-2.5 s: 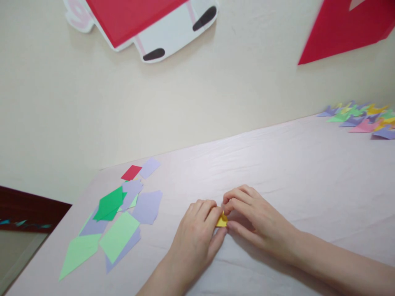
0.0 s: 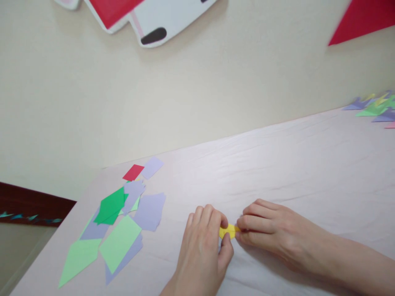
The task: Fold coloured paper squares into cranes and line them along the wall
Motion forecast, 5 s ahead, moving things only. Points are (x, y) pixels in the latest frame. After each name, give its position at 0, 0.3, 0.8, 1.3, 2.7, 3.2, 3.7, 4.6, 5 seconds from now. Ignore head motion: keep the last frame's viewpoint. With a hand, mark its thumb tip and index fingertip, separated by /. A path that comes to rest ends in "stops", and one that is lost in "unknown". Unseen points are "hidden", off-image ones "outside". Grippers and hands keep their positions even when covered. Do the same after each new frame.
yellow folded paper: (229, 231) (230, 230) (233, 225) (225, 216) (226, 216) (226, 216) (226, 216) (225, 202) (225, 190)
right hand: (248, 241)/(240, 248) (248, 245)/(236, 247) (257, 238)/(244, 243) (254, 239)/(239, 238) unknown

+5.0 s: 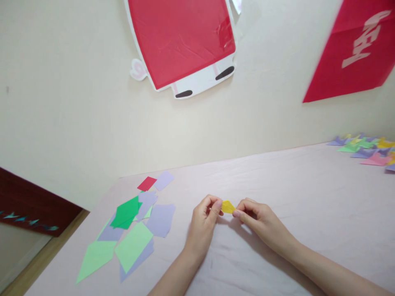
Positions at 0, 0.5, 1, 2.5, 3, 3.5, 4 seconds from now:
yellow folded paper: (228, 207) (232, 211) (232, 213) (234, 223) (235, 225) (239, 227) (241, 227)
left hand: (222, 201)/(224, 210) (231, 211)/(231, 213) (231, 214)/(231, 214) (227, 223)/(236, 221) (225, 228)/(234, 226) (229, 219)/(234, 225) (235, 215)/(237, 222)
right hand: (234, 211)/(241, 224) (234, 210)/(237, 216) (234, 210)/(235, 219) (240, 215)/(240, 220) (238, 219)/(240, 227) (250, 215)/(241, 220) (242, 211)/(238, 218)

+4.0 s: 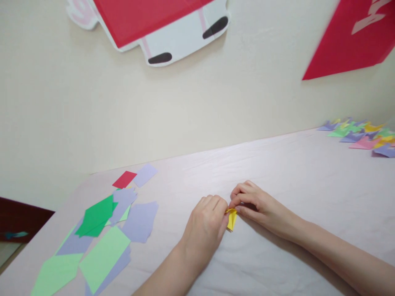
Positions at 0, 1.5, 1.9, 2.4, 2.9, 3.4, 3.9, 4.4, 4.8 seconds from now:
yellow folded paper: (231, 219) (227, 218) (227, 219) (224, 199) (233, 205) (234, 207) (233, 208) (226, 209) (229, 206)
left hand: (226, 211)/(229, 218) (227, 205)/(226, 209) (225, 202)/(228, 210) (234, 201)/(235, 194) (237, 204)/(240, 206) (239, 209)/(239, 210) (236, 201)/(236, 212) (230, 200)/(229, 211) (230, 202)/(233, 212)
right hand: (234, 205)/(230, 213) (227, 208)/(230, 209) (226, 209)/(230, 210) (231, 197)/(235, 200) (233, 198)/(228, 203) (231, 202)/(228, 205) (229, 202)/(226, 201) (230, 193)/(237, 204) (231, 189)/(240, 202)

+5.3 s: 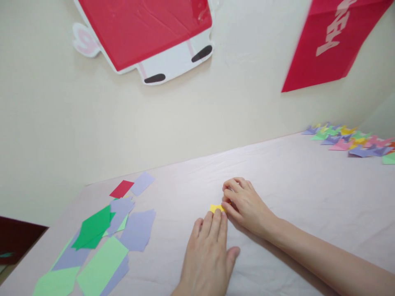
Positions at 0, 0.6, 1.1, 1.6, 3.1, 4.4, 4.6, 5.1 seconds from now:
yellow folded paper: (217, 210) (220, 210) (219, 214) (230, 220) (227, 231) stops
left hand: (230, 238)/(226, 213) (236, 245)/(228, 216) (218, 222)/(221, 213) (225, 229)/(227, 225) (213, 238)/(235, 232) (224, 221)/(229, 225) (222, 218)/(229, 225) (228, 218)/(229, 221)
right hand: (224, 201)/(226, 205) (233, 196)/(221, 186) (226, 207)/(222, 211) (245, 212)/(227, 211) (237, 233)/(234, 239) (229, 218)/(234, 222) (227, 217)/(233, 221) (226, 220)/(232, 220)

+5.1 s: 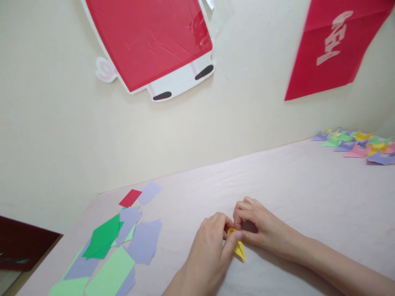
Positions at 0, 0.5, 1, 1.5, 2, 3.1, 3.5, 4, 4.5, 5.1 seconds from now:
yellow folded paper: (238, 245) (237, 243) (237, 243) (232, 230) (235, 234) (239, 231) (239, 228) stops
left hand: (235, 231)/(236, 234) (233, 228)/(235, 236) (232, 224)/(236, 233) (229, 234)/(233, 226) (227, 238)/(230, 217) (246, 262)/(242, 240) (268, 272)/(243, 235) (268, 273)/(243, 235) (267, 273)/(243, 236) (269, 279)/(245, 234)
right hand: (234, 232)/(239, 233) (233, 232)/(240, 234) (236, 230)/(242, 233) (239, 226)/(240, 231) (237, 224)/(232, 234) (237, 216)/(232, 222) (235, 208)/(230, 212) (234, 210)/(230, 215) (239, 211)/(231, 198) (241, 204)/(232, 200)

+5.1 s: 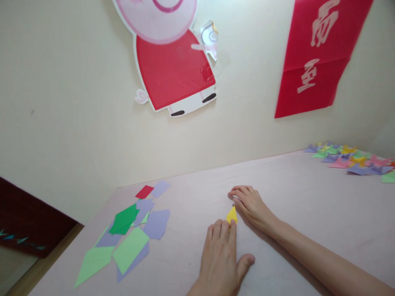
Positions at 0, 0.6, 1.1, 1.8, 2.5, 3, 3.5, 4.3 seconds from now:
yellow folded paper: (232, 217) (232, 224) (233, 224) (234, 225) (233, 229) (234, 226) (231, 227) (230, 224)
left hand: (251, 255)/(235, 222) (252, 254)/(230, 225) (247, 263)/(227, 225) (257, 270)/(234, 229) (230, 240)/(229, 231) (229, 232)/(234, 228) (233, 231)/(233, 223) (227, 221)/(228, 225)
right hand: (234, 199)/(227, 197) (231, 214)/(234, 218) (236, 212)/(233, 216) (236, 217)/(233, 221) (240, 219)/(238, 225) (242, 221)/(238, 225) (237, 221)/(239, 226) (231, 215)/(236, 222)

